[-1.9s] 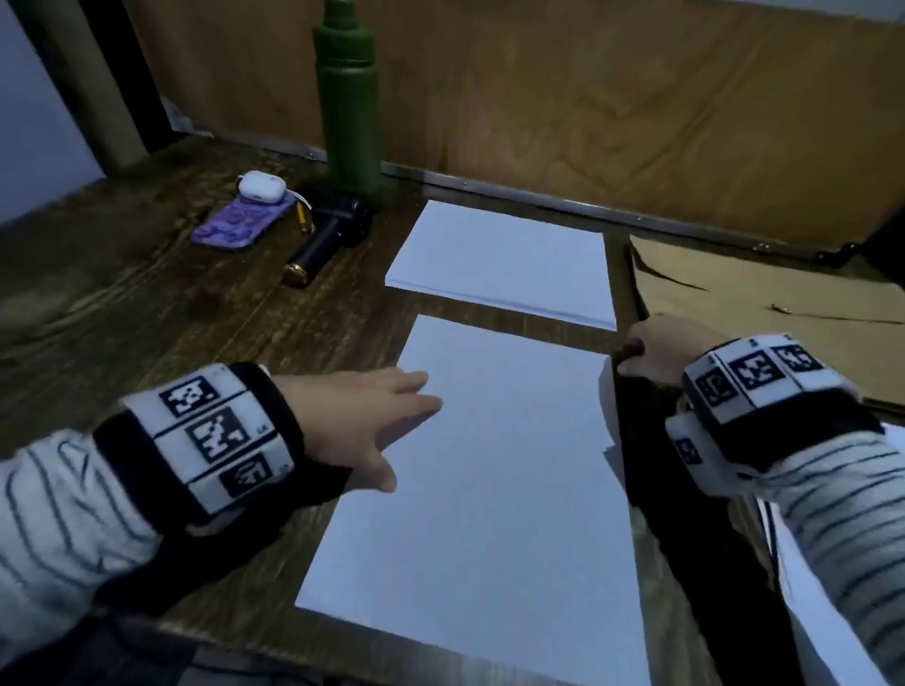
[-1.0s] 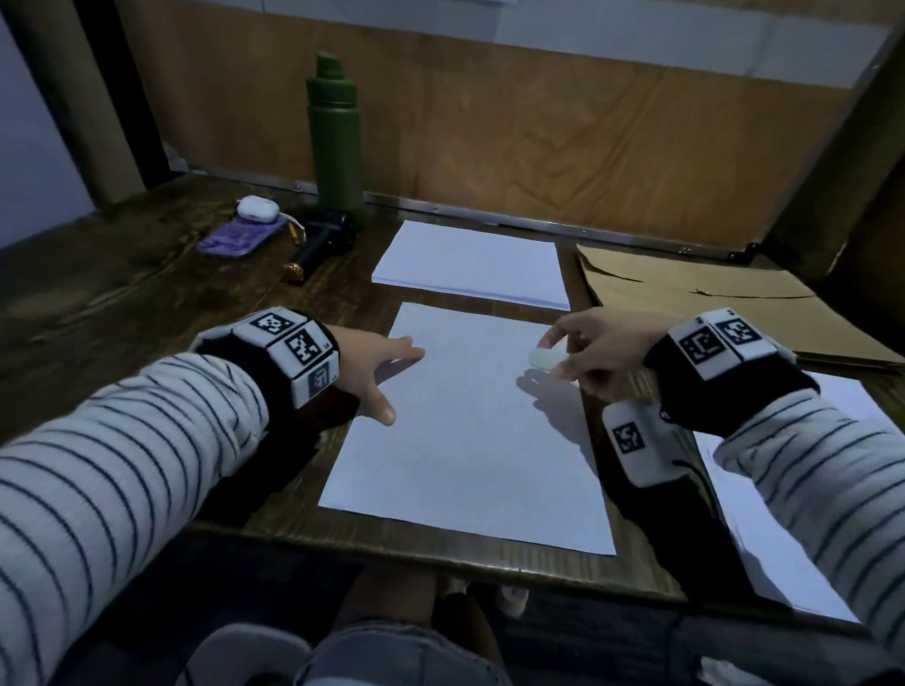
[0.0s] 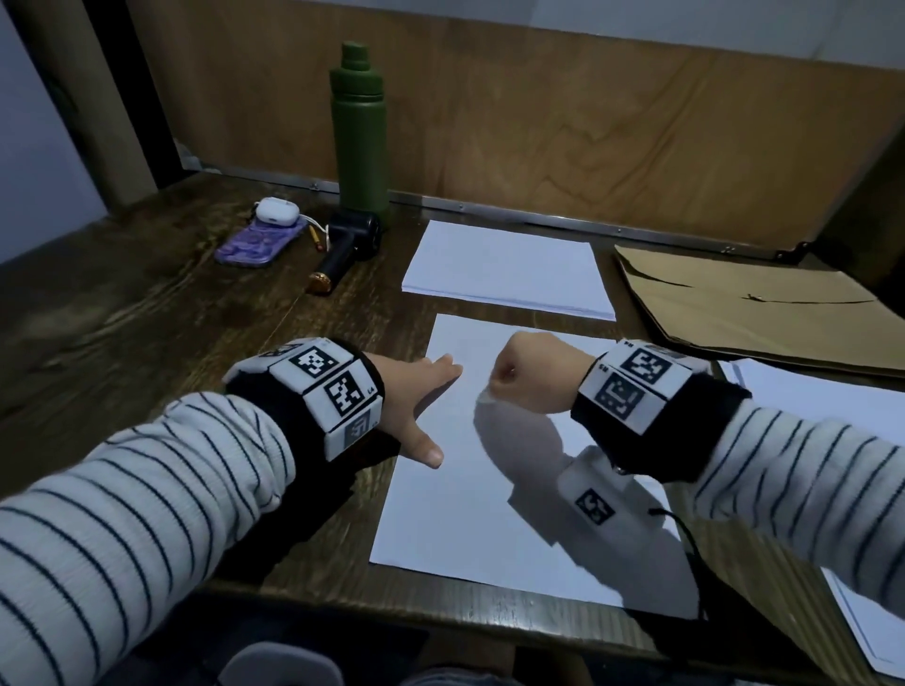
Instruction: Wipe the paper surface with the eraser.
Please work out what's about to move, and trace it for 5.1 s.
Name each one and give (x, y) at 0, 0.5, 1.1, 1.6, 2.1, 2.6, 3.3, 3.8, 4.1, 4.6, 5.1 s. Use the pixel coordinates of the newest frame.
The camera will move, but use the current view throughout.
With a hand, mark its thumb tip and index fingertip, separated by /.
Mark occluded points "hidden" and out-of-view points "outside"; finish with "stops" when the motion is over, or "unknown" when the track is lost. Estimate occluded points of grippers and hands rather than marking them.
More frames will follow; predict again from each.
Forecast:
small white eraser: hidden hidden hidden (462, 408) (469, 447) (459, 405) (463, 442) (506, 397) (490, 426) (512, 398) (466, 422)
left hand: (443, 459)/(460, 357) (436, 458)/(445, 374) (439, 459)/(457, 357) (445, 462)/(458, 356) (439, 459)/(446, 337) (441, 459)/(447, 345) (439, 461)/(454, 344) (441, 468)/(470, 366) (442, 486)/(468, 364) (443, 482)/(460, 359) (444, 484)/(461, 361)
right hand: (481, 387)/(496, 400) (447, 401)/(458, 408) (495, 378)/(503, 384) (473, 407)/(443, 408) (468, 448)/(447, 452) (464, 400)/(440, 403) (466, 442)/(442, 445) (500, 397)/(495, 401) (495, 418)/(481, 421) (510, 404)/(504, 401) (476, 417)/(465, 420)

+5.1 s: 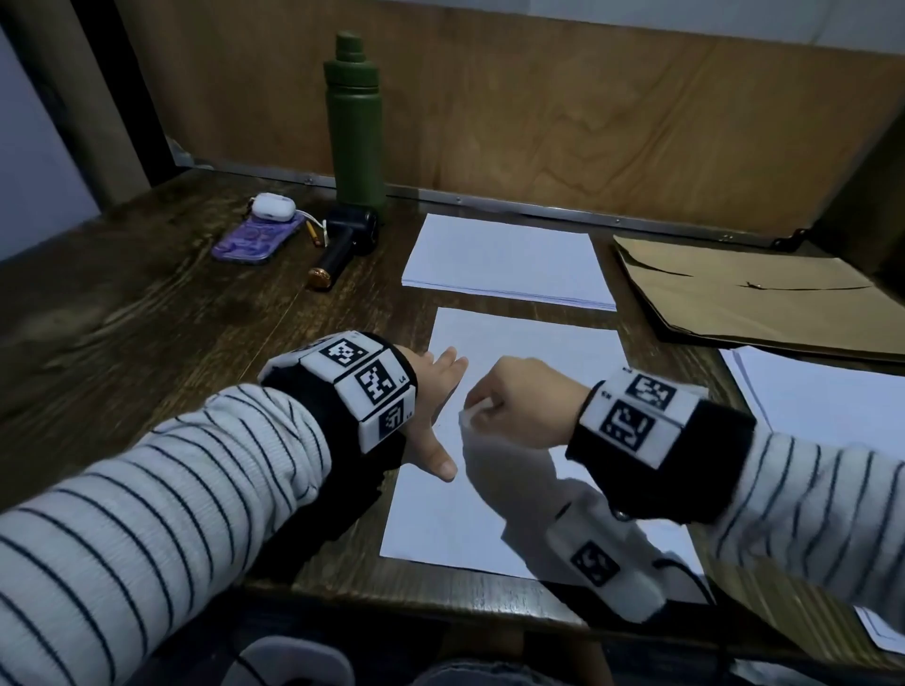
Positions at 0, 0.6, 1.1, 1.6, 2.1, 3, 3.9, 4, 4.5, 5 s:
small white eraser: (471, 414) (491, 370) (466, 423) (511, 374) (494, 390) hidden hidden (505, 424) (521, 397) (515, 411)
left hand: (450, 476)/(463, 354) (450, 478)/(463, 354) (452, 476)/(463, 353) (452, 477)/(463, 353) (449, 475)/(463, 353) (504, 468)/(516, 360) (497, 465)/(513, 367) (499, 465)/(512, 363) (505, 468)/(520, 361) (503, 470)/(522, 367)
right hand: (480, 409)/(469, 413) (493, 376)/(491, 372) (470, 417)/(457, 414) (510, 375)/(499, 375) (495, 386)/(484, 391) (557, 378)/(580, 397) (518, 409)/(539, 416) (513, 416)/(529, 425) (513, 402)/(509, 396) (514, 414)/(504, 417)

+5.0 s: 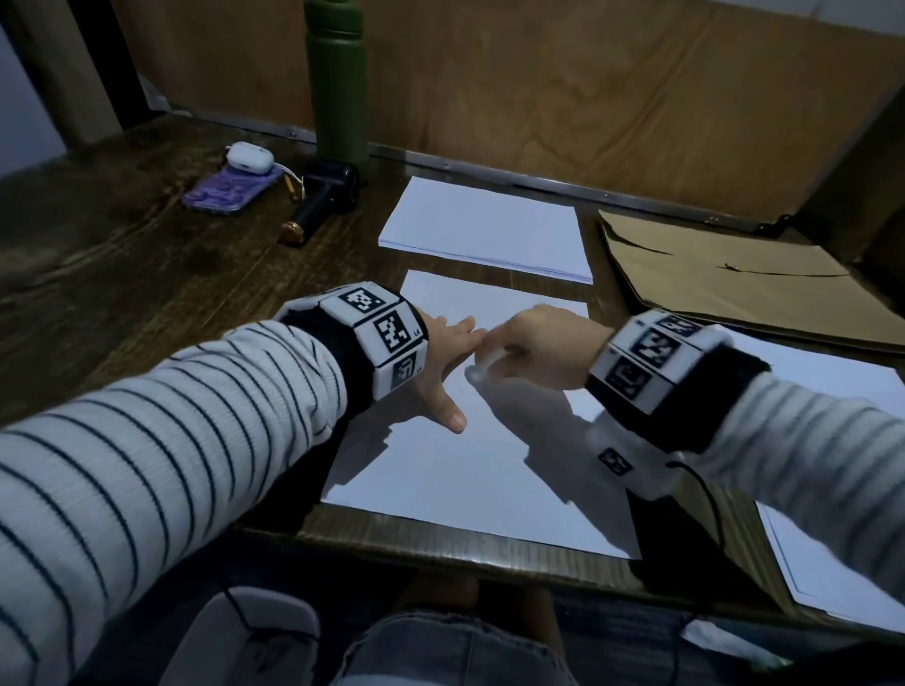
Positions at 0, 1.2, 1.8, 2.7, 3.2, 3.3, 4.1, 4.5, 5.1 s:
small white eraser: (478, 372) (502, 370) (499, 375) (508, 411) (517, 406) (519, 353) (527, 373) (528, 378) (511, 352)
left hand: (463, 429)/(491, 332) (468, 450)/(483, 332) (481, 431)/(490, 326) stops
right hand: (476, 375)/(468, 378) (500, 365)/(495, 370) (501, 365)/(498, 374) (498, 413)/(500, 420) (505, 402)/(504, 405) (515, 345)/(504, 352) (516, 375)/(516, 376) (520, 377)/(516, 391) (505, 350)/(499, 352)

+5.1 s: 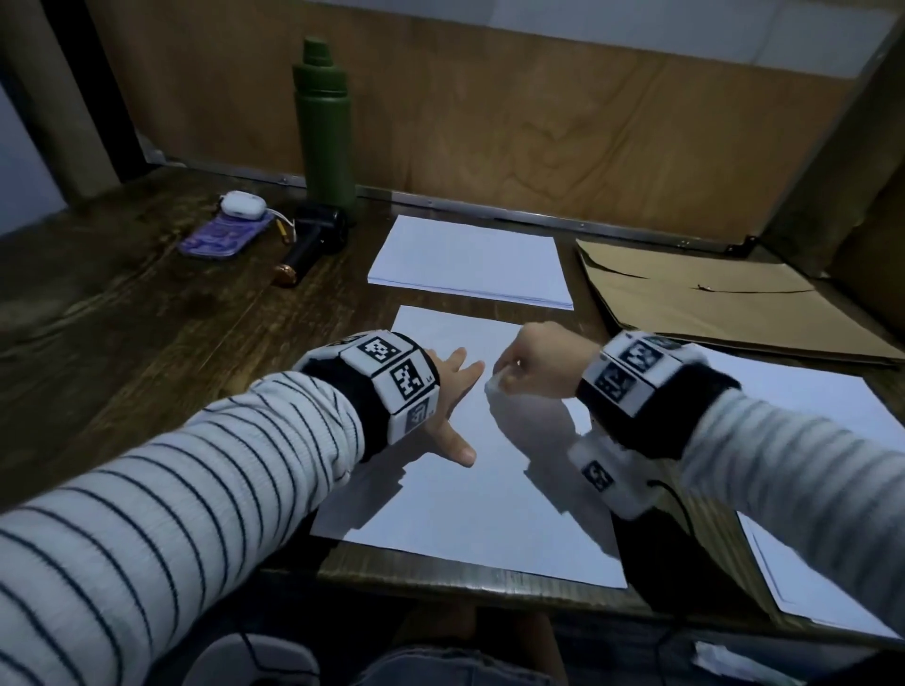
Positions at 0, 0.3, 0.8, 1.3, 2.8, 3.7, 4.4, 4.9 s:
small white eraser: (498, 380) (497, 397) (485, 380) (572, 387) (530, 430) (541, 444) (545, 417) (557, 452)
left hand: (469, 462)/(479, 358) (471, 462)/(481, 358) (471, 463)/(489, 359) (479, 475)/(478, 363) (523, 498)/(534, 367) (531, 491)/(528, 366) stops
right hand: (492, 379)/(487, 381) (484, 400)/(482, 398) (474, 384)/(469, 378) (553, 391)/(560, 406) (530, 425)/(528, 432) (532, 445)/(539, 449) (535, 414)/(529, 415) (540, 455)/(533, 459)

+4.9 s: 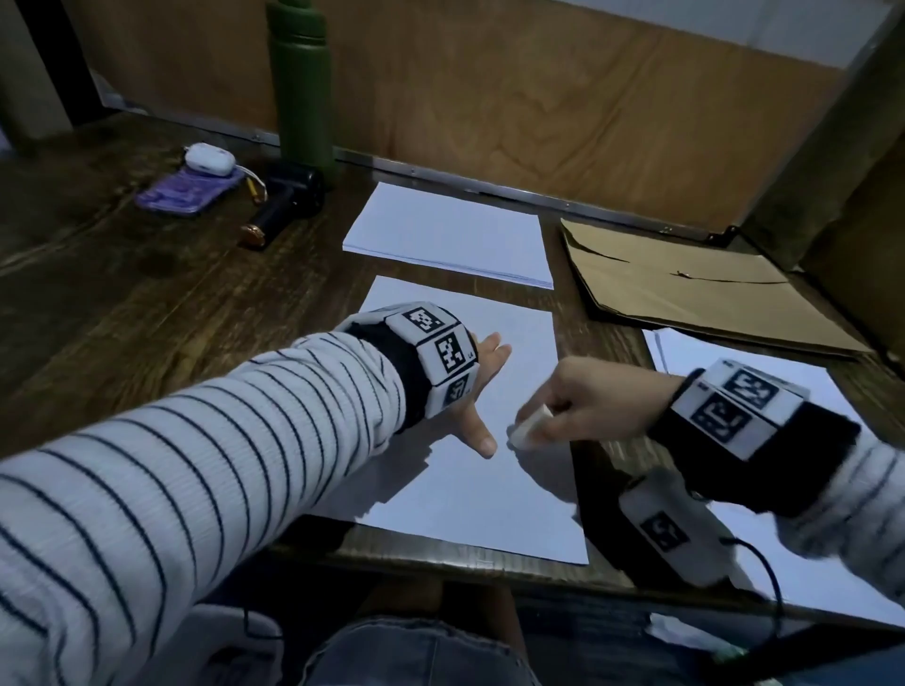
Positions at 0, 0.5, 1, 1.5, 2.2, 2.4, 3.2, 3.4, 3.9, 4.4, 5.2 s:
small white eraser: (527, 429) (531, 434) (531, 410) (531, 387) (540, 414) (540, 377) (546, 400) (547, 393) (562, 421) (551, 432) (535, 389)
left hand: (499, 463)/(507, 343) (509, 475)/(513, 350) (502, 460)/(512, 344) (524, 467)/(507, 365) (518, 449)/(519, 342) (520, 446)/(521, 340) (520, 448)/(521, 341) stops
right hand: (510, 432)/(503, 436) (517, 442)/(510, 439) (514, 416)/(516, 416) (519, 390)/(519, 389) (524, 418)/(535, 426) (533, 372)/(532, 368) (534, 406)/(535, 403) (533, 398)/(568, 412) (546, 427)/(566, 438) (537, 438)/(537, 439) (532, 386)/(538, 400)

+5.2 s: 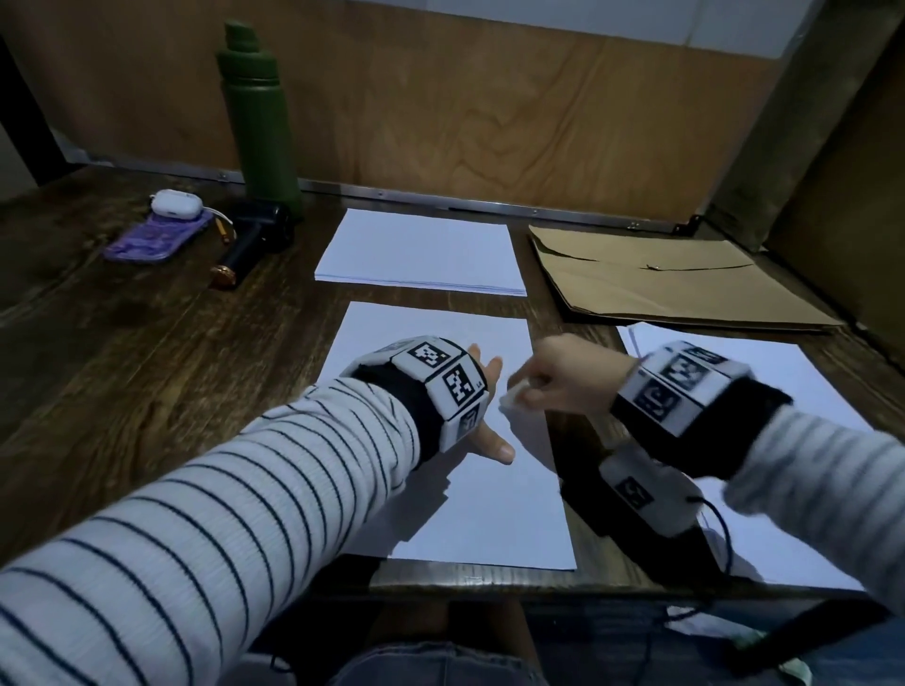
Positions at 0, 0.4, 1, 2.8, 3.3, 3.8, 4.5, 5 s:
small white eraser: (513, 397) (511, 386) (585, 410) (586, 430) (583, 431) (603, 376) (508, 325) hidden
left hand: (508, 463)/(498, 352) (507, 458)/(497, 351) (464, 376)/(489, 344) (519, 413)/(495, 386) unknown
right hand: (509, 395)/(518, 408) (504, 389)/(509, 390) (597, 396)/(562, 409) (613, 420)/(556, 413) (607, 421)/(557, 417) (620, 357)/(574, 382) (497, 327)/(508, 332) (487, 338)/(496, 342)

